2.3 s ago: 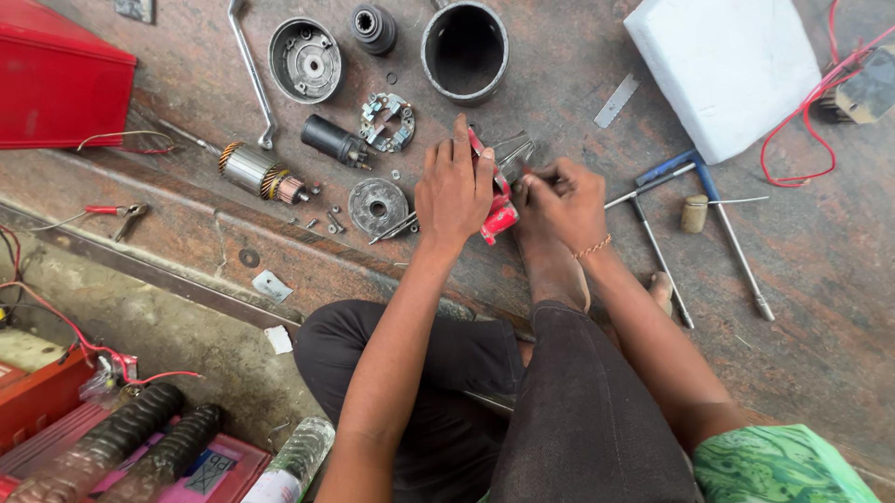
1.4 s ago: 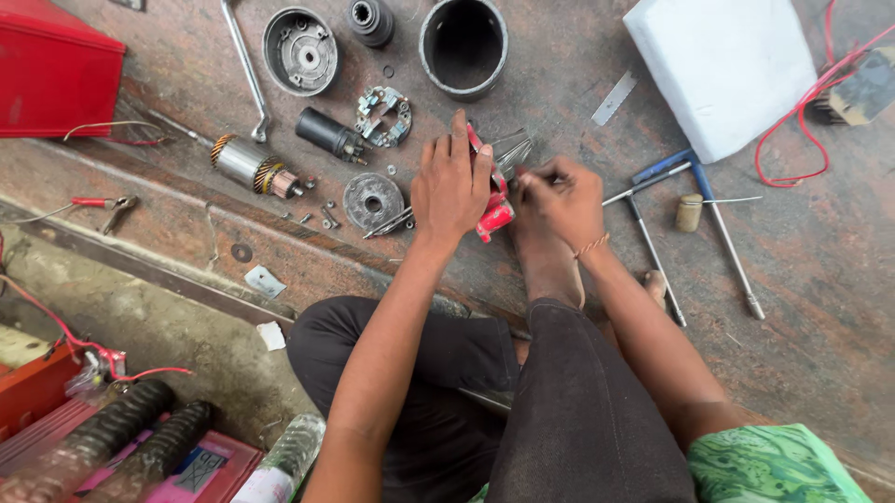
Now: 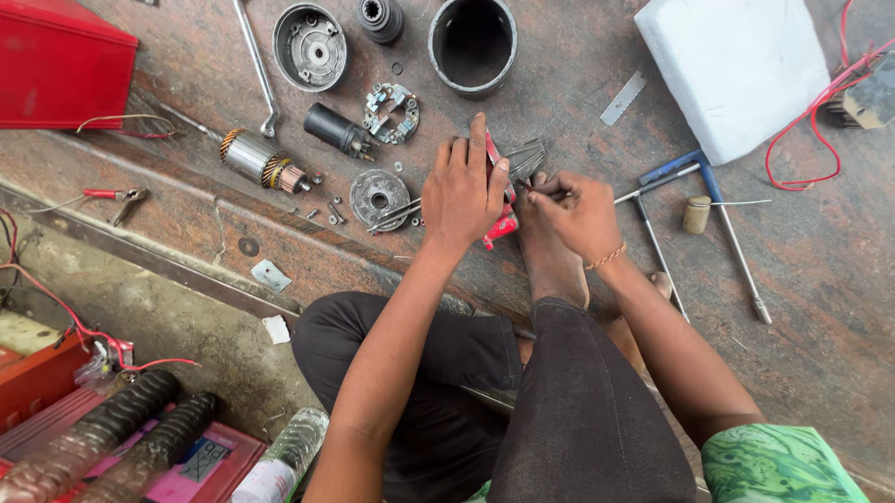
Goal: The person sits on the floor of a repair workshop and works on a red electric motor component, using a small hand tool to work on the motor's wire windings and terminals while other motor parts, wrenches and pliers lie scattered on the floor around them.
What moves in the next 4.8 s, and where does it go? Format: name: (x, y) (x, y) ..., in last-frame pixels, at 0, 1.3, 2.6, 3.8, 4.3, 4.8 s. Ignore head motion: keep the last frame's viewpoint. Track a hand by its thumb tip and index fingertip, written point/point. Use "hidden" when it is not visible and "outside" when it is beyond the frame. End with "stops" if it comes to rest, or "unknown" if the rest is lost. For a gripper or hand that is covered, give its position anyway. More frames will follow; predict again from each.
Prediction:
small thin scraping tool: (545, 194) (553, 181) (530, 192) (544, 188) (553, 173) (561, 159)
right hand: (538, 193)/(543, 188) (542, 191)/(555, 168) (534, 199)/(547, 196) (544, 186)/(556, 184) (555, 172)/(570, 170) (553, 169)/(561, 167)

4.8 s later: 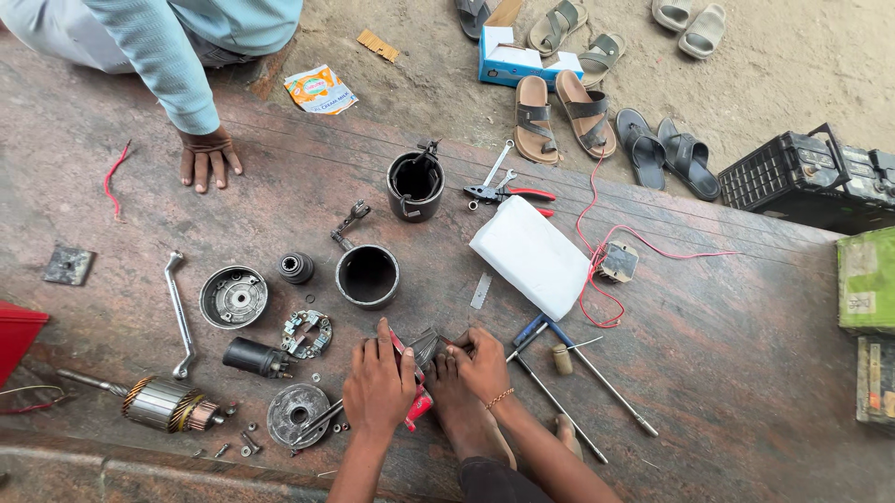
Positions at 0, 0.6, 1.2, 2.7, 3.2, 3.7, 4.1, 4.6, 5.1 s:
small thin scraping tool: (453, 344) (448, 362) (438, 379) (448, 376) (448, 368) (447, 367) (445, 366) (439, 378) (442, 376)
right hand: (449, 353)/(455, 350) (446, 370)/(453, 368) (442, 380)/(453, 379) (448, 381)/(454, 377) (447, 377)/(457, 370) (447, 373)/(455, 369) (441, 373)/(452, 373) (439, 380)/(449, 381) (440, 381)/(446, 376)

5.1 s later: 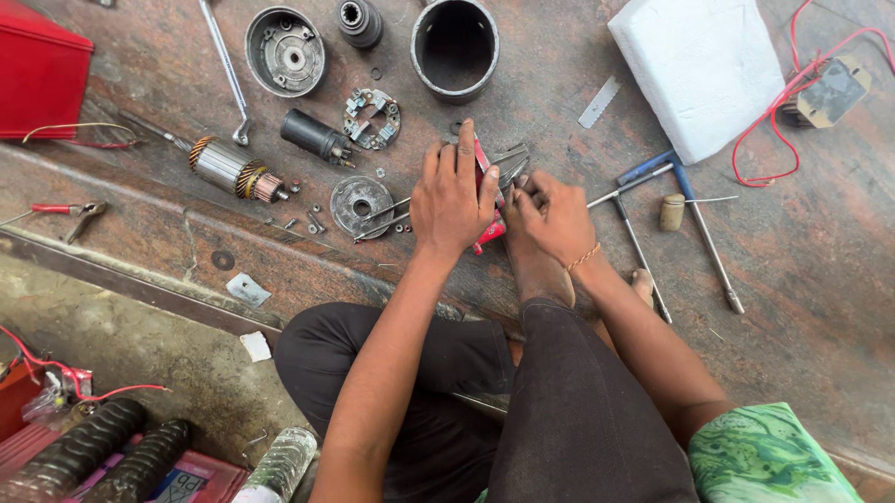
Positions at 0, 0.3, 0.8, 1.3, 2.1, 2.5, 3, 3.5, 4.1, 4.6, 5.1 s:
small thin scraping tool: (522, 191) (527, 196) (508, 199) (510, 195) (509, 193) (508, 190) (509, 190) (510, 186) (536, 171) (514, 185) (517, 185)
right hand: (518, 197)/(527, 193) (525, 200)/(536, 204) (512, 202)/(520, 198) (512, 201)/(521, 200) (510, 200)/(517, 201) (511, 198)/(518, 202) (510, 195)/(520, 199) (513, 190)/(521, 191) (529, 178)/(536, 186) (517, 189)/(526, 188) (522, 189)/(533, 192)

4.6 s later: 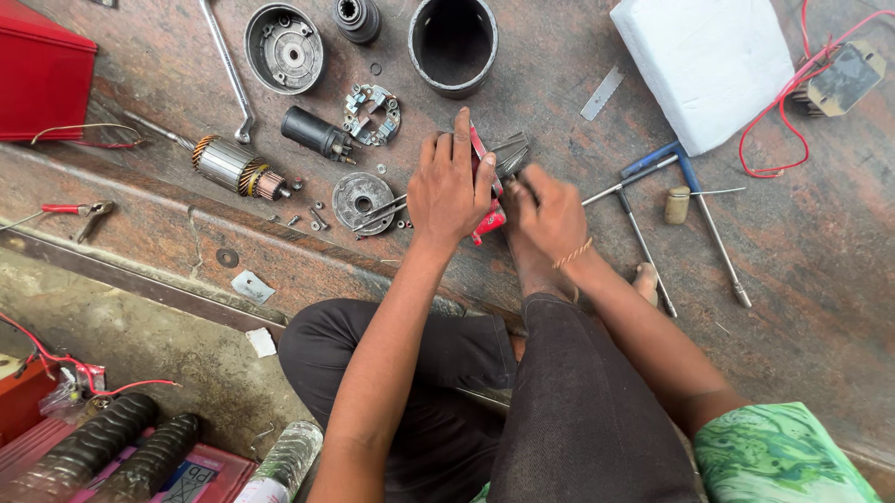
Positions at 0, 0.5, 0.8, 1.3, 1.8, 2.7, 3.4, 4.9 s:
small thin scraping tool: (515, 177) (518, 177) (534, 170) (520, 176) (513, 169) (528, 172) (522, 183) (507, 183)
right hand: (518, 182)/(527, 180) (523, 181)/(534, 184) (530, 168)/(546, 179) (521, 175)/(538, 180) (511, 182)/(517, 177) (520, 175)/(530, 177) (519, 182)/(528, 178) (512, 188)/(522, 180)

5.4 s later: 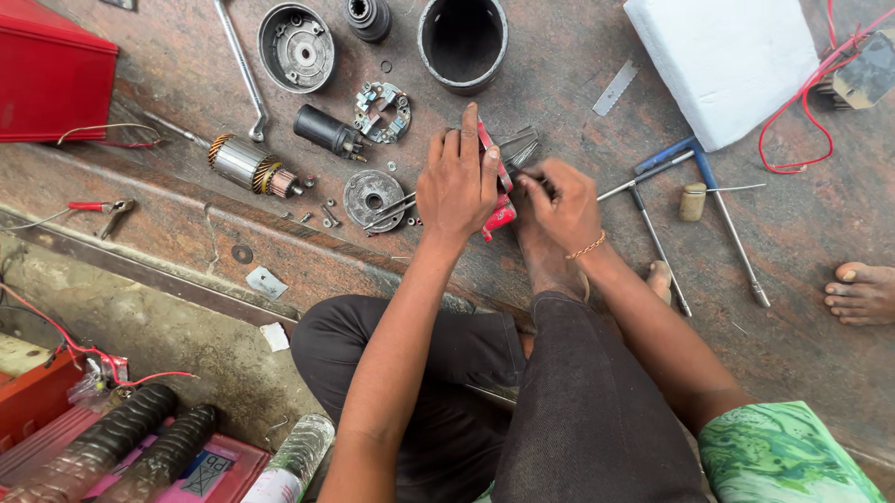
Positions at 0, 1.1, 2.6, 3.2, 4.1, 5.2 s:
red and grey motor end housing: (501, 173) (496, 184) (498, 183) (489, 178) (487, 178) (478, 203)
small thin scraping tool: (522, 170) (547, 149) (525, 177) (536, 154) hidden hidden
left hand: (495, 150)/(467, 103) (513, 180)/(457, 130) (493, 209)/(479, 133) (487, 200)/(461, 123) (488, 199)/(460, 128) (501, 208)/(449, 118)
right hand: (524, 181)/(533, 176) (552, 159)/(562, 157) (529, 187)/(535, 179) (542, 162)/(551, 160) (516, 168)/(526, 166) (503, 155)/(519, 150)

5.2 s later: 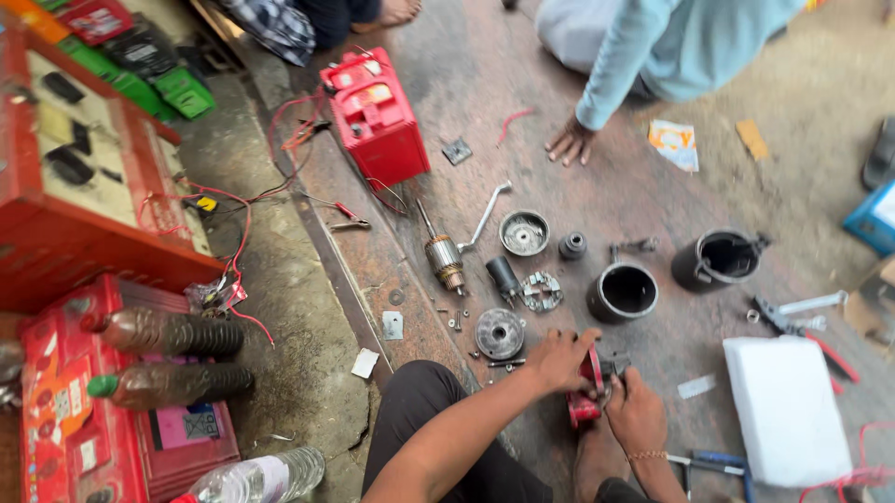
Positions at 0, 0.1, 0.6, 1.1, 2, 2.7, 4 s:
red and grey motor end housing: (592, 383) (591, 383) (589, 390) (596, 388) (603, 395) stops
left hand: (606, 397)/(607, 321) (606, 402)/(608, 322) (600, 418)/(606, 333) (600, 402)/(603, 336) (594, 406)/(601, 350) stops
right hand: (616, 370)/(628, 375) (612, 372)/(625, 374) (608, 372)/(622, 373) (612, 378)/(621, 374) (634, 400)/(638, 403) (633, 404)/(640, 408) (635, 396)/(641, 398)

